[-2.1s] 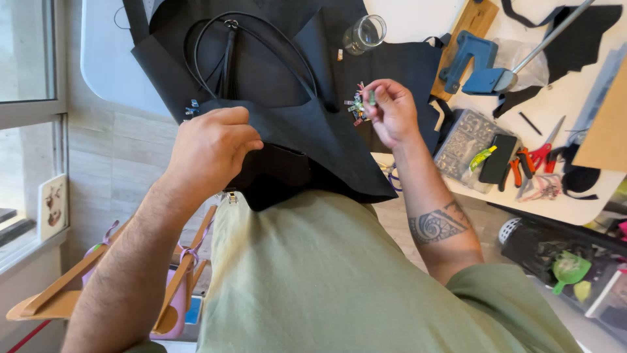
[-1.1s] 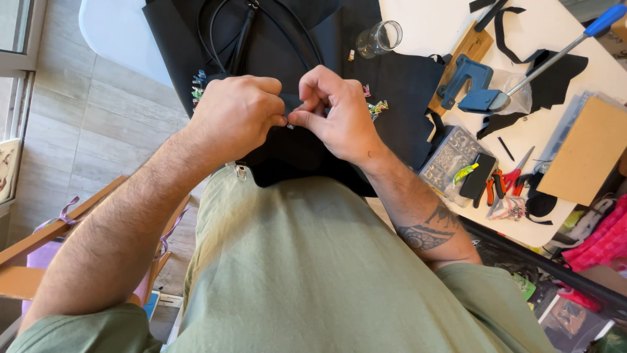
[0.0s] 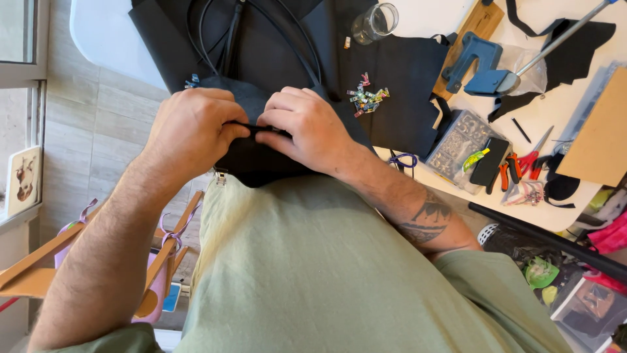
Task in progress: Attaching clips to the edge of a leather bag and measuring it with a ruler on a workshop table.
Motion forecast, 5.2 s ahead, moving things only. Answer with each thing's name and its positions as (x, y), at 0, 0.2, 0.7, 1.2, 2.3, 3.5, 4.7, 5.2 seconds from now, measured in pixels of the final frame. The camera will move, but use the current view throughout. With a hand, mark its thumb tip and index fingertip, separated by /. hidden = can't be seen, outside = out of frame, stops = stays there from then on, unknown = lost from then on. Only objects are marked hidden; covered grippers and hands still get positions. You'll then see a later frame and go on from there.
black leather bag: (260, 123) (263, 121) (298, 126) (276, 127) (270, 138) (228, 144) (170, 27) (249, 153)
light green sewing clip: (276, 126) (277, 130) (279, 137) (277, 141) (278, 133) hidden (245, 47) (257, 184)
orange sewing clip: (347, 42) (347, 42) (347, 42) hidden (250, 133) hidden (263, 15) (274, 187)
left hand: (244, 128)/(239, 124) (247, 127)/(242, 127) (245, 132)/(245, 143) (250, 138)/(233, 148) (254, 125)/(242, 122) (217, 164)/(208, 192) outside (301, 124)/(285, 123)
right hand: (253, 130)/(264, 126) (257, 122)/(265, 126) (344, 66)/(343, 54) (346, 55)/(348, 51) (253, 123)/(248, 107) (206, 127)/(210, 128) outside (350, 181)/(363, 160)

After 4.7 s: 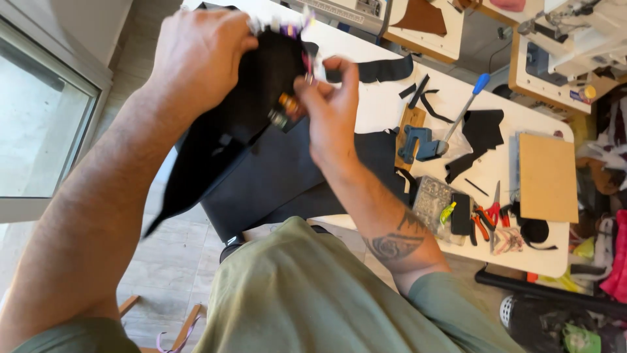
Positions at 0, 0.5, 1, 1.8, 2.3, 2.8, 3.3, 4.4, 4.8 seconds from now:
black leather bag: (240, 113) (272, 199) (270, 196) (267, 187) (266, 187) (266, 184) (268, 183) (282, 186) (281, 186)
light green sewing clip: (277, 119) (280, 222) (303, 225) (308, 217) (311, 212) (308, 212) hidden (313, 206) (315, 204)
orange sewing clip: (287, 102) (293, 220) (315, 223) (321, 208) (323, 210) (320, 210) (321, 209) (325, 205) (328, 203)
left hand: (252, 39)/(229, 46) (307, 174)/(295, 176) (325, 190)/(314, 190) (313, 200)/(303, 171) (313, 196)/(315, 191) (305, 194)/(302, 186) (326, 188)/(323, 194) (294, 175)/(285, 179) (308, 174)/(309, 170)
right hand: (298, 80)/(324, 71) (348, 205)/(354, 191) (330, 196)/(329, 176) (335, 194)/(334, 193) (337, 189)/(334, 184) (333, 187)/(332, 186) (332, 190)/(334, 184) (338, 185)/(339, 186) (339, 187)/(340, 186)

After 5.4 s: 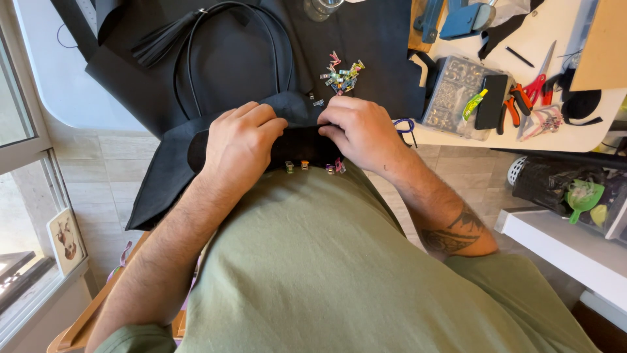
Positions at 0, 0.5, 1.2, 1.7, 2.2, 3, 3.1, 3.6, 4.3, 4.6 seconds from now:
black leather bag: (230, 147) (237, 139) (267, 132) (242, 142) (226, 152) (222, 149) (218, 151) (221, 155) (222, 154) (227, 151)
yellow sewing clip: hidden hidden hidden (320, 81) (313, 115) hidden hidden hidden hidden hidden
left hand: (281, 122)/(280, 128) (291, 124)/(285, 125) (284, 117)/(283, 127) (284, 115)/(274, 128) (282, 120)/(272, 132) (236, 151)/(233, 156) (232, 167)/(232, 168) (220, 133)/(215, 139) (241, 127)/(245, 124) (253, 128)/(250, 130)
right hand: (321, 128)/(322, 124) (305, 125)/(311, 124) (356, 71)/(354, 65) (317, 73)/(322, 68) (313, 124)/(325, 123) (287, 134)/(289, 129) (289, 133)/(289, 129) (285, 123)/(288, 124) (285, 116)/(290, 118) (285, 118)/(291, 119)

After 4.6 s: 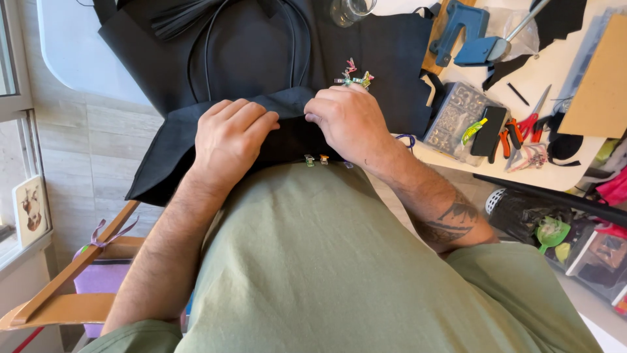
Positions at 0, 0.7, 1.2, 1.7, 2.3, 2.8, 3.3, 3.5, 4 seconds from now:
black leather bag: (245, 137) (255, 129) (281, 127) (257, 132) (244, 138) (241, 139) (241, 142) (239, 142) (263, 135)
yellow sewing clip: hidden hidden (345, 116) (345, 109) (340, 110) (338, 108) (336, 106) (335, 105) (347, 118)
red sewing clip: hidden hidden hidden (397, 44) (318, 93) (311, 101) (296, 105) (290, 105) (304, 119)
left hand: (279, 117)/(273, 119) (288, 116)/(277, 124) (284, 108)/(281, 113) (279, 103)/(277, 112) (272, 105)/(269, 110) (274, 104)/(269, 111) (274, 105)/(269, 110) (267, 102)/(265, 108) (282, 118)/(277, 111)
right hand: (306, 113)/(311, 116) (300, 122)/(313, 123) (369, 83)/(368, 73) (402, 41)/(398, 36) (319, 86)/(309, 94) (310, 99)/(305, 95) (297, 112)/(285, 89) (394, 15)/(394, 8) (360, 78)/(366, 79)

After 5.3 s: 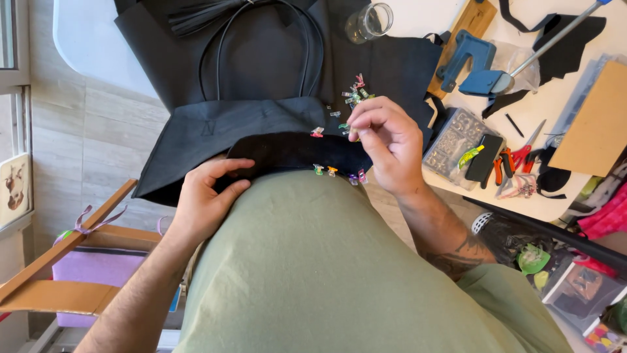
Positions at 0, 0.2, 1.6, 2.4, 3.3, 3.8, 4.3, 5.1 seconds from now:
black leather bag: (245, 142) (249, 144) (239, 140) (240, 141) (243, 133) (238, 124) (235, 130) (239, 134)
light green sewing clip: (318, 170) (314, 169) hidden hidden (311, 156) (315, 153) hidden hidden
orange sewing clip: (332, 171) (329, 170) hidden hidden (327, 158) (332, 153) (328, 156) hidden
yellow sewing clip: hidden hidden (339, 102) hidden (350, 114) (357, 104) (355, 109) (342, 120)
red sewing clip: (316, 132) (312, 126) (297, 114) (301, 119) (306, 113) (308, 101) (308, 108) (300, 125)
yellow sewing clip: (347, 130) hidden hidden hidden (392, 133) (398, 153) (294, 157) (294, 164)
left hand: (249, 183)/(251, 160) (250, 191)/(242, 151) (258, 167)/(252, 151) (275, 146)/(275, 143) (273, 136)/(277, 139) (274, 123)/(275, 135) (273, 129)/(266, 151) (274, 156)/(270, 155)
right hand: (359, 123)/(352, 127) (342, 142)/(329, 156) (287, 141)/(302, 147) (290, 144)/(307, 151) (398, 124)/(383, 127) (397, 156)/(412, 147) (293, 163)/(314, 152) (287, 147)/(288, 151)

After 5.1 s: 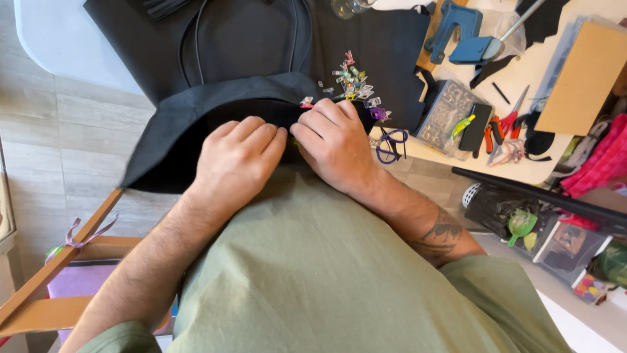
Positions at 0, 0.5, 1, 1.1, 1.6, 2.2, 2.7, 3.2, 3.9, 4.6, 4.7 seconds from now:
black leather bag: (245, 118) (249, 127) (268, 129) (269, 127) (259, 125) (251, 124) (251, 130) (272, 119) (251, 115) (241, 119) (239, 122)
light green sewing clip: hidden hidden (321, 157) (322, 155) (319, 148) (318, 140) (314, 144) (323, 145) (325, 140) hidden hidden
orange sewing clip: hidden hidden (335, 158) (336, 157) (333, 148) (332, 140) (329, 144) (337, 145) (340, 142) hidden hidden
yellow sewing clip: (350, 94) (353, 107) (356, 117) (357, 114) (352, 105) hidden hidden (356, 100) (358, 101) hidden hidden
red sewing clip: (307, 103) (314, 113) (314, 123) (314, 120) (310, 109) (311, 97) (306, 100) (313, 102) (318, 106) hidden hidden
blue sewing clip: hidden hidden hidden (371, 86) (366, 84) (309, 85) (285, 101) (292, 104) (299, 108) (297, 115) (296, 114)
green sewing clip: hidden hidden hidden hidden hidden hidden hidden hidden (371, 36) (291, 143) (287, 141)
left hand: (284, 137)/(278, 137) (270, 110)/(262, 118) (274, 118)/(265, 125) (275, 115)/(268, 118) (268, 108)/(255, 116) (264, 100)/(249, 105) (260, 104)/(250, 111) (265, 100)/(255, 115) (253, 147)/(255, 142) (256, 138)/(256, 142) (255, 140)/(254, 143)
right hand: (295, 127)/(296, 132) (298, 143)/(304, 140) (367, 84)/(372, 76) (357, 88)/(367, 82) (369, 82)/(369, 79) (312, 78)/(310, 77) (303, 80)/(305, 39) (352, 76)/(352, 71) (380, 35)/(376, 28) (294, 133)/(308, 153) (295, 133)/(303, 151)

